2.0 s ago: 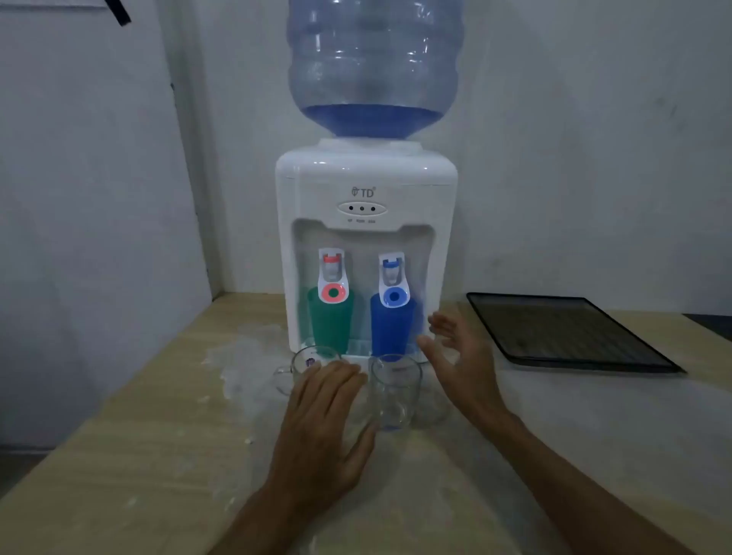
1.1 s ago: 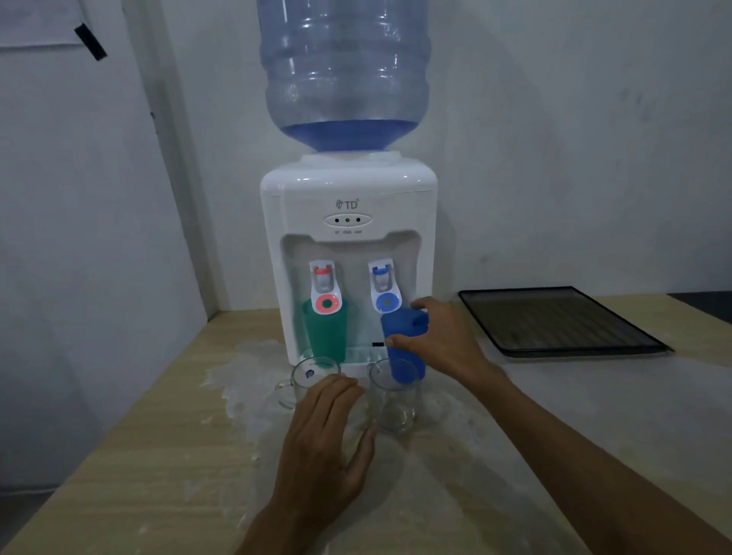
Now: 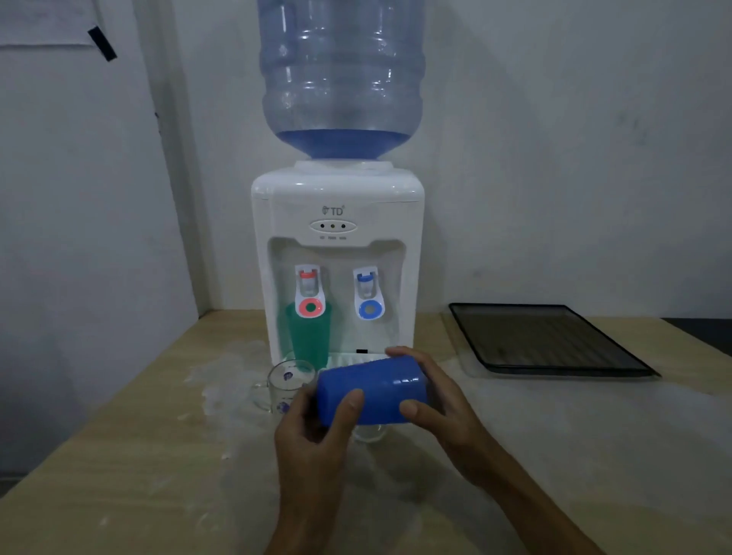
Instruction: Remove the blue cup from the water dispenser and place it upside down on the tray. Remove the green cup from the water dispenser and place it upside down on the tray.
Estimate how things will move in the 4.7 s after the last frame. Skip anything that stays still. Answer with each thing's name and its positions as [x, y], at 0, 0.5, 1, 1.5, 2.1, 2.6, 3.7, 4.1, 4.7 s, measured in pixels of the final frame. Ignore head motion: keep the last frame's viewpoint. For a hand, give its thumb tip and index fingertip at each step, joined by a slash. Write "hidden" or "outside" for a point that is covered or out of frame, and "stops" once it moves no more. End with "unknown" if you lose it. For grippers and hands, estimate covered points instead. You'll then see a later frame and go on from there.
blue plastic cup: [373, 390] [452, 343] [509, 334] [480, 305] stops
green plastic cup: [309, 335] [309, 335] [309, 335] [309, 335] [309, 335] [309, 334] [265, 318] [369, 329] [453, 324]
left hand: [357, 386]/[341, 377] [487, 324]/[453, 311] [449, 257]/[433, 242] [299, 278]/[285, 285] [307, 334]/[286, 311] [310, 338]/[288, 306] [285, 314]/[244, 278] [388, 354]/[347, 295] [460, 367]/[433, 298]
right hand: [396, 403]/[392, 353] [437, 360]/[456, 322] [492, 339]/[517, 327] [469, 314]/[493, 301] [467, 321]/[486, 316] [471, 295]/[501, 285] [425, 352]/[434, 321] [413, 346]/[422, 305] [480, 320]/[448, 309]

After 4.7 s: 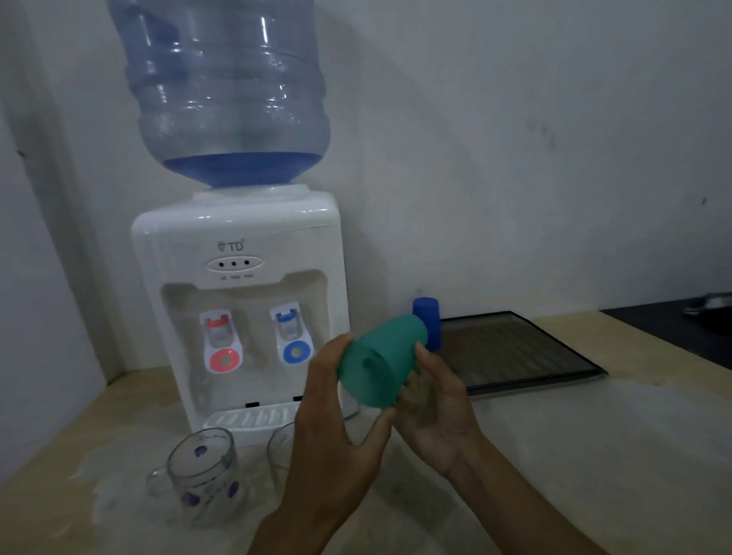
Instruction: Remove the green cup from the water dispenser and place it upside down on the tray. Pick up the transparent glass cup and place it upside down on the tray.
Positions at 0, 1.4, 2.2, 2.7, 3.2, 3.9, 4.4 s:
green plastic cup: [383, 360] [462, 318] stops
plain clear glass mug: [282, 460] [282, 460] [282, 460] [282, 460] [282, 460] [282, 460] [302, 460]
left hand: [395, 412]/[352, 336] [456, 456]/[428, 411] [441, 452]/[436, 426] [426, 434]/[423, 409] [369, 415]/[348, 374] [332, 455]/[284, 414] [335, 456]/[284, 405]
right hand: [408, 355]/[381, 341] [455, 322]/[482, 299] [431, 351]/[450, 326] unknown

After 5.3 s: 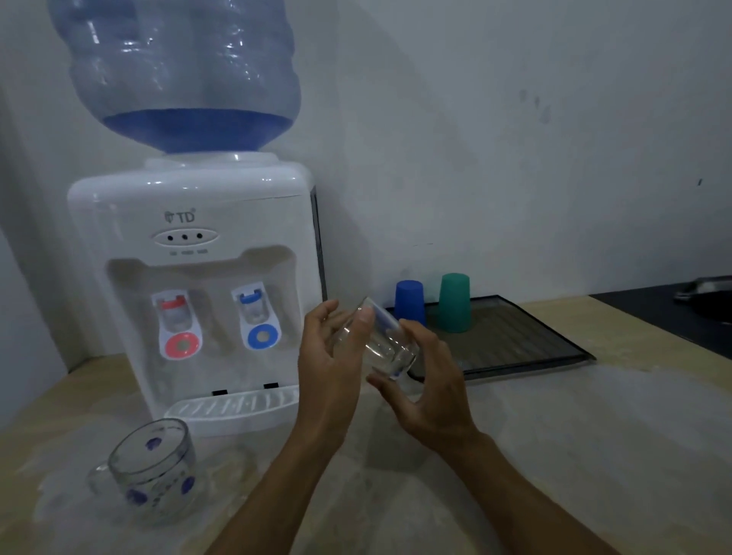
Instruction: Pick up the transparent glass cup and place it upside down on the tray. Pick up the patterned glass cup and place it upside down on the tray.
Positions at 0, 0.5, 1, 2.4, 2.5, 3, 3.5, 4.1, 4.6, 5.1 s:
plain clear glass mug: [375, 341] [446, 315] [444, 348] [432, 343] stops
glass mug with purple pattern: [156, 469] [156, 469] [156, 469] [156, 469] [156, 469] [156, 469] [159, 463] [195, 456] [328, 385] [369, 343]
left hand: [365, 313]/[339, 298] [407, 420]/[378, 374] [408, 427]/[383, 386] [382, 415]/[367, 380] [370, 414]/[354, 377] [274, 472]/[256, 423] [191, 467]/[118, 445] [232, 478]/[177, 425] [359, 413]/[321, 356] [378, 339]/[359, 330]
right hand: [370, 375]/[398, 320] [433, 336]/[466, 308] [427, 344]/[458, 318] [399, 355]/[410, 334] [385, 365]/[396, 339] [325, 405]/[327, 363] [326, 407]/[330, 368] [331, 403]/[336, 372] [380, 366]/[364, 360] [398, 343]/[385, 331]

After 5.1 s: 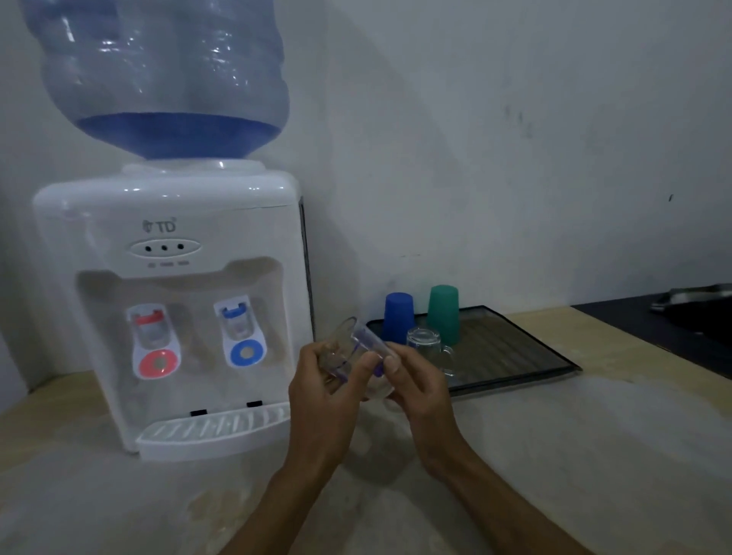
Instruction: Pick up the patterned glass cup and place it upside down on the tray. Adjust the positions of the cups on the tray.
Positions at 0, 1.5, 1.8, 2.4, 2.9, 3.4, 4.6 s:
glass mug with purple pattern: [359, 358] [496, 333] [482, 347] [468, 346] [461, 345] [459, 346] [469, 345]
left hand: [370, 355]/[349, 345] [394, 413]/[375, 396] [393, 416]/[375, 397] [394, 421]/[379, 401] [395, 422]/[379, 404] [395, 423]/[381, 407] [440, 359]/[431, 319]
right hand: [389, 359]/[375, 345] [487, 331]/[521, 315] [473, 349]/[497, 318] [474, 348]/[479, 324] [466, 350]/[469, 322] [462, 351]/[470, 321] [497, 356]/[511, 338]

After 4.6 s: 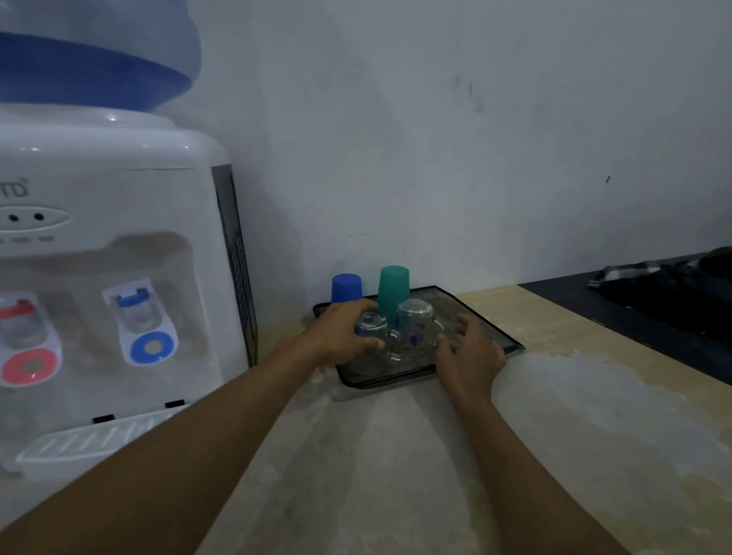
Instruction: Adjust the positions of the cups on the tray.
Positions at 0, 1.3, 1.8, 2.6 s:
blue plastic cup: [347, 294] [347, 294] [347, 294] [352, 317]
glass mug with purple pattern: [415, 327] [428, 336] stops
left hand: [384, 343]/[377, 302] [437, 342]/[434, 309] [446, 305]/[424, 288] [367, 312]/[359, 286]
right hand: [444, 337]/[458, 319] [485, 323]/[479, 319] stops

